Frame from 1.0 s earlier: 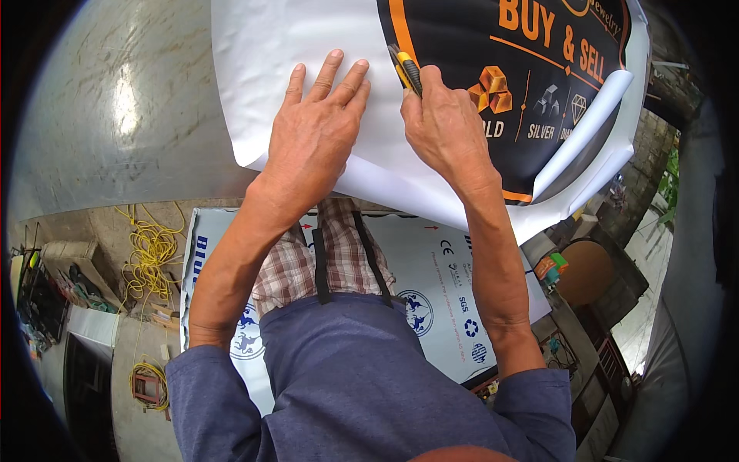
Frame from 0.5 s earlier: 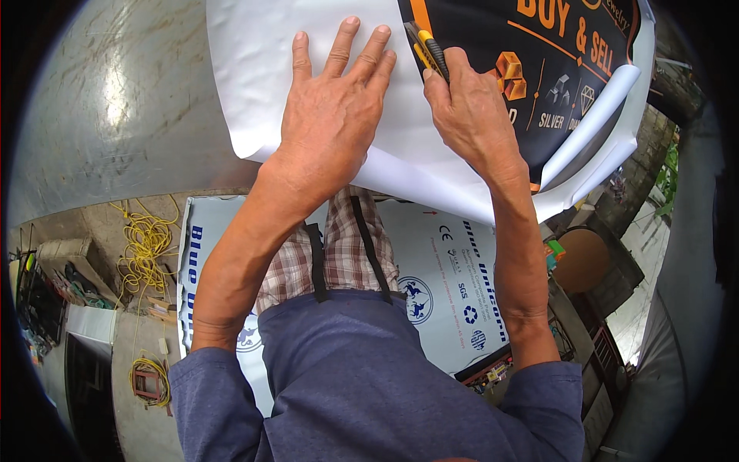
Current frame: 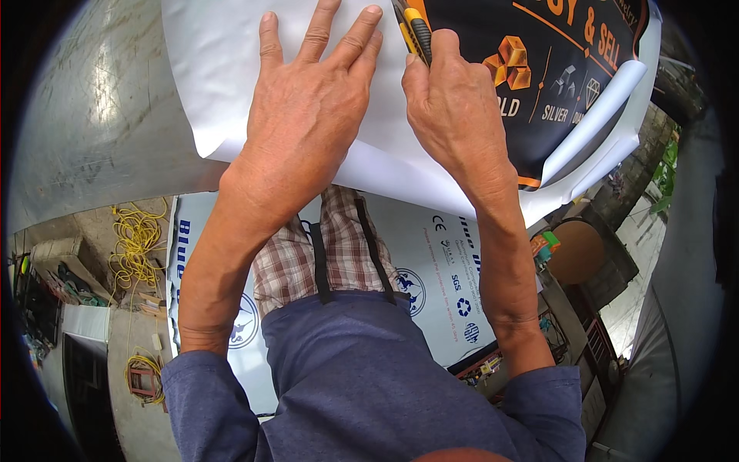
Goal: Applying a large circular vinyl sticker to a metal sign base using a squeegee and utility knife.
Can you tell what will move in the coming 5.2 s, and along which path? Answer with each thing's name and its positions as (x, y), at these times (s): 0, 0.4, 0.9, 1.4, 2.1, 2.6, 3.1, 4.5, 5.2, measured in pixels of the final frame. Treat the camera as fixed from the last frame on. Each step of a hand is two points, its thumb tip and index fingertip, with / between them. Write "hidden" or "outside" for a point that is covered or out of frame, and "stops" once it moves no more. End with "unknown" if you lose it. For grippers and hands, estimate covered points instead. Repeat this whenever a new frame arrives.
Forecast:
yellow and black utility knife: (417, 32) (417, 36) (420, 41) (420, 42) (420, 50) (425, 56) (425, 61) (430, 55) (428, 61)
right hand: (411, 64)/(432, 69) (411, 68)/(431, 73) (413, 74)/(435, 78) (414, 75)/(436, 79) (419, 84)/(439, 87) (422, 89)/(441, 92) (424, 94)/(442, 95) (440, 81)/(454, 81) (428, 92)/(448, 94)

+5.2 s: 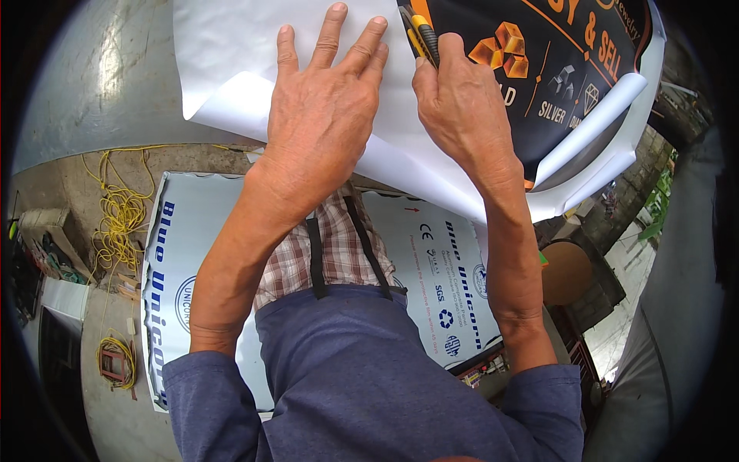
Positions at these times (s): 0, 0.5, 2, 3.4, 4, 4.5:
yellow and black utility knife: (424, 37) (423, 40) (426, 55) (430, 64) (431, 69) (431, 72)
right hand: (422, 67)/(442, 71) (417, 72)/(439, 75) (423, 86)/(442, 87) (427, 95)/(445, 95) (430, 100)/(447, 99) (431, 103)/(447, 102)

